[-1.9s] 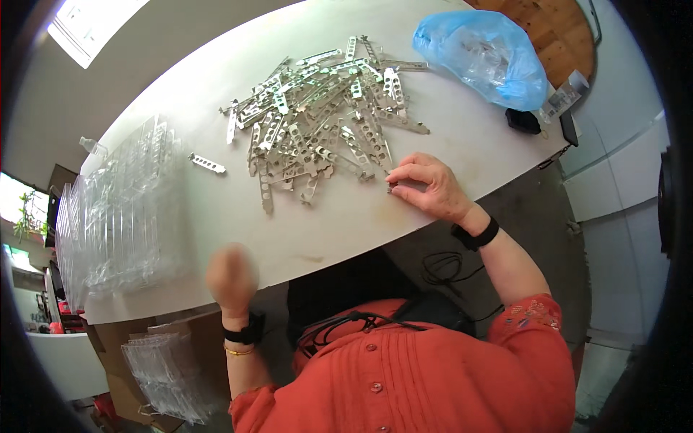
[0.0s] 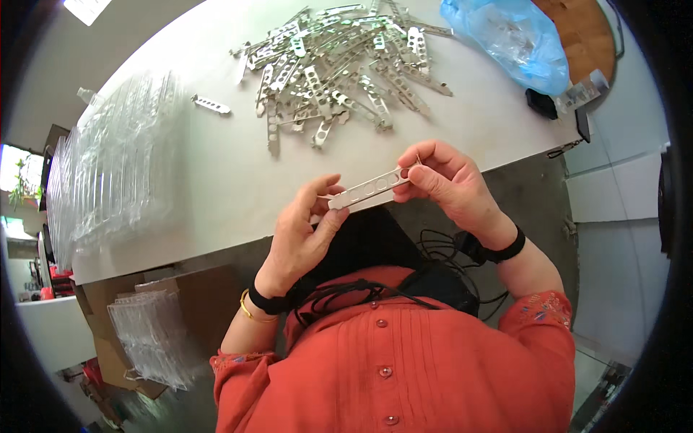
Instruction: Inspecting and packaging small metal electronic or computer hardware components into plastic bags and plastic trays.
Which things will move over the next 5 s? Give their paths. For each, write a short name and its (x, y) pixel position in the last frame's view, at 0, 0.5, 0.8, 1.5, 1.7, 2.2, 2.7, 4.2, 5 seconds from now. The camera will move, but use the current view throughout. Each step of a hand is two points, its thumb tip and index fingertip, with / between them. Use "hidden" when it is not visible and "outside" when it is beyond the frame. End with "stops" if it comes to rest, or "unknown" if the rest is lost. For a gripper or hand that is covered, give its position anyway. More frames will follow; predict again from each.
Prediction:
perforated metal bracket: (370, 188) (347, 177) (353, 174) (352, 176) (353, 175) (354, 175) (350, 176) (368, 175) (369, 181)
left hand: (338, 213)/(331, 181) (310, 185)/(315, 176) (310, 184)/(315, 174) (307, 184)/(310, 169) (307, 184)/(312, 168) (308, 183)/(320, 177) (307, 184)/(317, 185) (328, 186)/(330, 181) (337, 193)/(334, 179)
right hand: (410, 176)/(399, 166) (391, 169)/(381, 153) (391, 166)/(383, 153) (393, 169)/(386, 155) (393, 170)/(386, 155) (394, 165)/(387, 154) (396, 161)/(387, 155) (408, 167)/(402, 157) (421, 118)/(429, 109)

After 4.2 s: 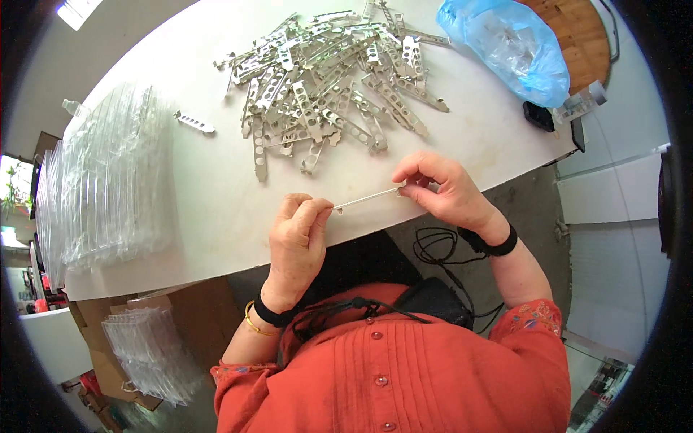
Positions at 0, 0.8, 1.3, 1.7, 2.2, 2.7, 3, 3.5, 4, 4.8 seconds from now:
perforated metal bracket: (396, 105) (395, 103) (396, 100) (379, 145) (344, 193) (346, 186) (346, 187) (345, 187) (341, 191) (346, 186)
left hand: (324, 210)/(326, 205) (333, 217)/(330, 203) (332, 215)/(329, 203) (314, 208)/(311, 190) (307, 207)/(310, 187) (307, 205)/(309, 187) (307, 204)/(309, 186) (307, 203)/(309, 185) (304, 202)/(308, 184) (319, 216)/(315, 192)
right hand: (408, 190)/(402, 180) (421, 134)/(429, 124) (426, 122)/(427, 130) (419, 151)/(422, 161) (389, 175)/(395, 190) (396, 168)/(393, 179) (396, 172)/(393, 181) (393, 174)/(390, 179) (390, 186)/(384, 174) (393, 154)/(392, 166)

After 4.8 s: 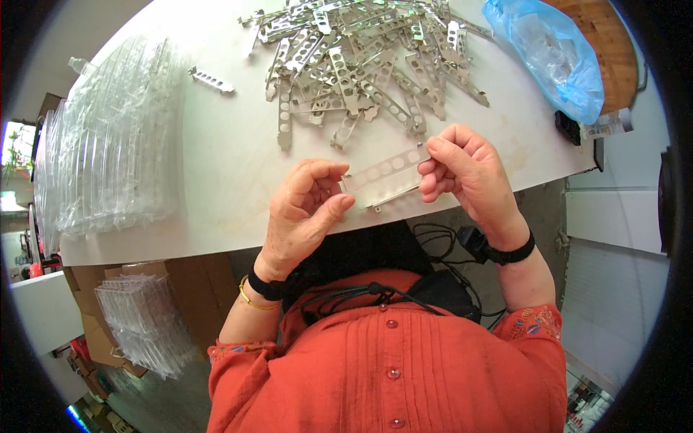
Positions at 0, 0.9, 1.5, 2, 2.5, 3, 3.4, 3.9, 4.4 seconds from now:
perforated metal bracket: (394, 197) (394, 197) (394, 197) (394, 197) (394, 197) (394, 197) (397, 190) (423, 167) (422, 169)
perforated metal bracket: (387, 168) (376, 169) (376, 168) (382, 174) (390, 196) (378, 209) (344, 187) (358, 181) (365, 173)
left hand: (346, 195)/(344, 169) (338, 187)/(337, 166) (336, 186)/(337, 168) (339, 192)/(339, 166) (334, 203)/(343, 182) (338, 221)/(331, 187) (314, 215)/(306, 196) (346, 218)/(336, 212) (357, 218)/(356, 214)
right hand: (437, 140)/(433, 152) (434, 154)/(429, 170) (435, 154)/(428, 170) (440, 158)/(434, 162) (444, 186)/(441, 182) (438, 214)/(438, 201) (444, 187)/(443, 162) (457, 184)/(464, 178) (430, 219)/(431, 207)

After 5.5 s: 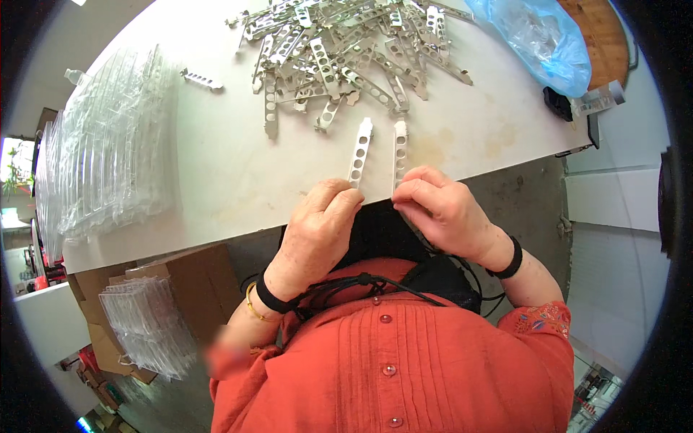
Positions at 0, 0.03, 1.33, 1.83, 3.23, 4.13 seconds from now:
perforated metal bracket: (400, 158) (402, 157) (402, 155) (407, 156) (383, 181) (379, 163)
perforated metal bracket: (360, 155) (361, 154) (364, 155) (365, 152) (371, 192) (348, 164)
left hand: (356, 205)/(359, 196) (356, 205)/(360, 195) (366, 204)/(365, 189) (361, 196)/(363, 188) (368, 192)/(370, 196) (345, 162)/(346, 161)
right hand: (405, 207)/(405, 197) (405, 206)/(405, 196) (411, 156)/(421, 169) (405, 156)/(415, 169) (385, 183)/(392, 189) (376, 153)/(378, 158)

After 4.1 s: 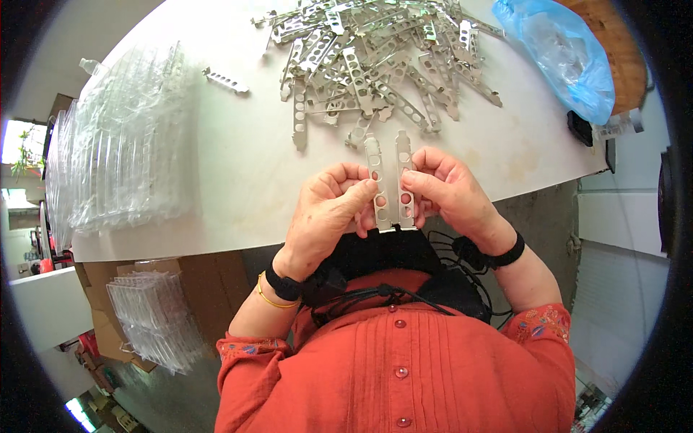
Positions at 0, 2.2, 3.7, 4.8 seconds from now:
perforated metal bracket: (405, 181) (396, 185) stops
right hand: (406, 174)/(407, 178) (398, 181)/(399, 186) (397, 183)/(399, 186) (392, 190)/(388, 194)

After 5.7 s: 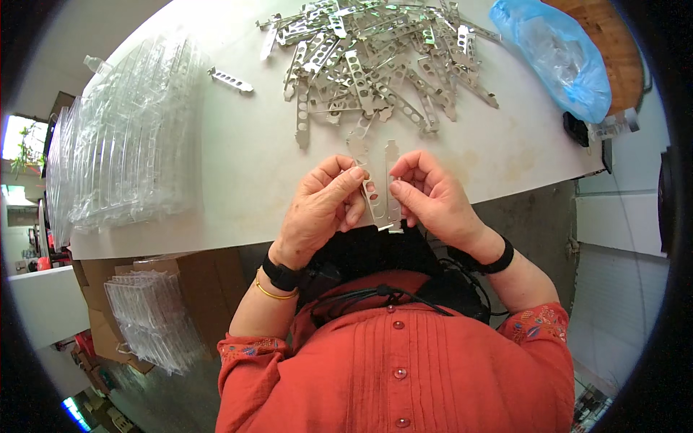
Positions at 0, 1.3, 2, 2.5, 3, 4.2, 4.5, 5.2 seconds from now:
left hand: (354, 167)/(365, 171) (373, 173)/(376, 181) (373, 175)/(376, 183) (371, 174)/(376, 182) (370, 174)/(375, 183) (381, 183)/(370, 177) (377, 183)/(371, 178) (387, 190)/(376, 178)
right hand: (394, 185)/(395, 175) (398, 181)/(400, 172) (396, 183)/(398, 175) (395, 182)/(397, 175) (397, 181)/(398, 173) (401, 180)/(404, 164) (391, 185)/(396, 173) (391, 181)/(390, 178)

